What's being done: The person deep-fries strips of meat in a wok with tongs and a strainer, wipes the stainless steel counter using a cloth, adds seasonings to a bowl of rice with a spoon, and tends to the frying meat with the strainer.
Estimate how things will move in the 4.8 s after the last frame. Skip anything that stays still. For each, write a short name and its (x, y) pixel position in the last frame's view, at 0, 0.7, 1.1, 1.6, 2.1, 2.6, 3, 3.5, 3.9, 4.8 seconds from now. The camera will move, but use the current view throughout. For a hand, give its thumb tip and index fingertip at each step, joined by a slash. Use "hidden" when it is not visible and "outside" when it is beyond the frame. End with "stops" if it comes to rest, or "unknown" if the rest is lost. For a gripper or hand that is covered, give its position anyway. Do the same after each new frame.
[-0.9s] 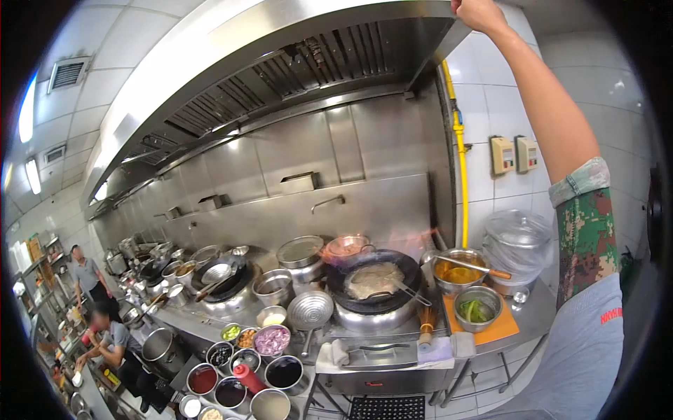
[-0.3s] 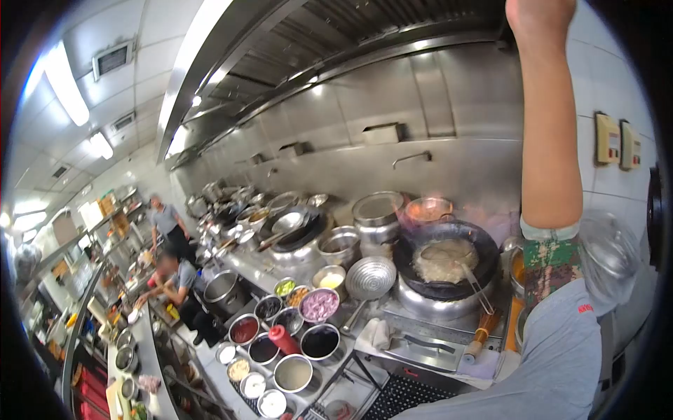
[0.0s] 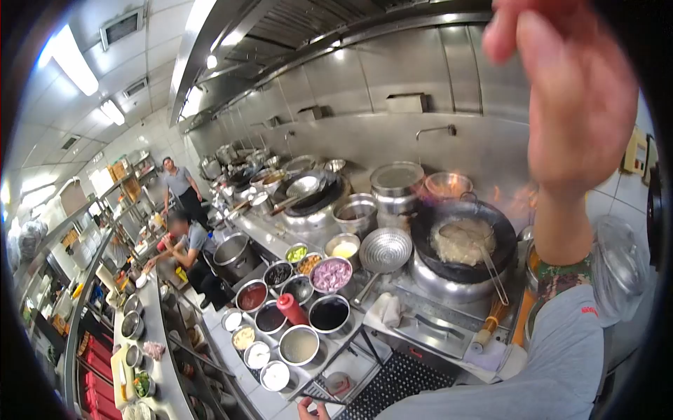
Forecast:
wire mesh strainer with long handle: (472, 237) (472, 237) (472, 240) (493, 206) (481, 236) (476, 232) (492, 216) (473, 202) (468, 212) (476, 218)
batch of pale meat strips: (460, 244) (460, 244) (460, 244) (460, 244) (454, 238) (449, 235) (467, 234) (460, 243) stops
left hand: (320, 404)/(309, 399) outside (339, 419)/(332, 411) outside/(332, 417) outside/(334, 416) outside outside outside/(331, 418) outside outside
right hand: (545, 65)/(540, 22) (408, 367)/(408, 361) (488, 293)/(493, 281) (521, 263)/(519, 259) (506, 270)/(504, 272) (500, 275)/(497, 275) (520, 274)/(517, 269) (509, 260)/(506, 254) (507, 262)/(504, 259) (519, 260)/(515, 256)

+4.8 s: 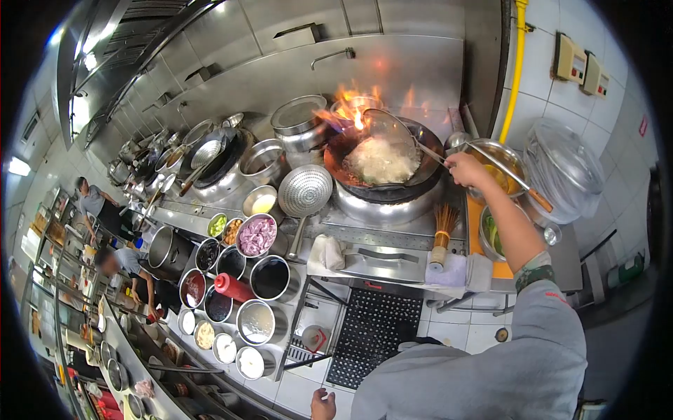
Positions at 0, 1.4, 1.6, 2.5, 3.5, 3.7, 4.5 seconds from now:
wire mesh strainer with long handle: (394, 133) (413, 129) (400, 132) (421, 119) (405, 130) (412, 117) (393, 151)
left hand: (331, 394)/(323, 391) (334, 395)/(326, 391) (334, 392)/(325, 388) (334, 399)/(325, 397) (339, 398)/(330, 395) (339, 398)/(330, 395) (346, 409)/(337, 408)
right hand: (456, 168)/(450, 164) (463, 172)/(457, 169) (444, 181)/(439, 177) (472, 165)/(467, 159) (453, 175)/(448, 173) (459, 166)/(455, 164) (447, 166)/(445, 161)

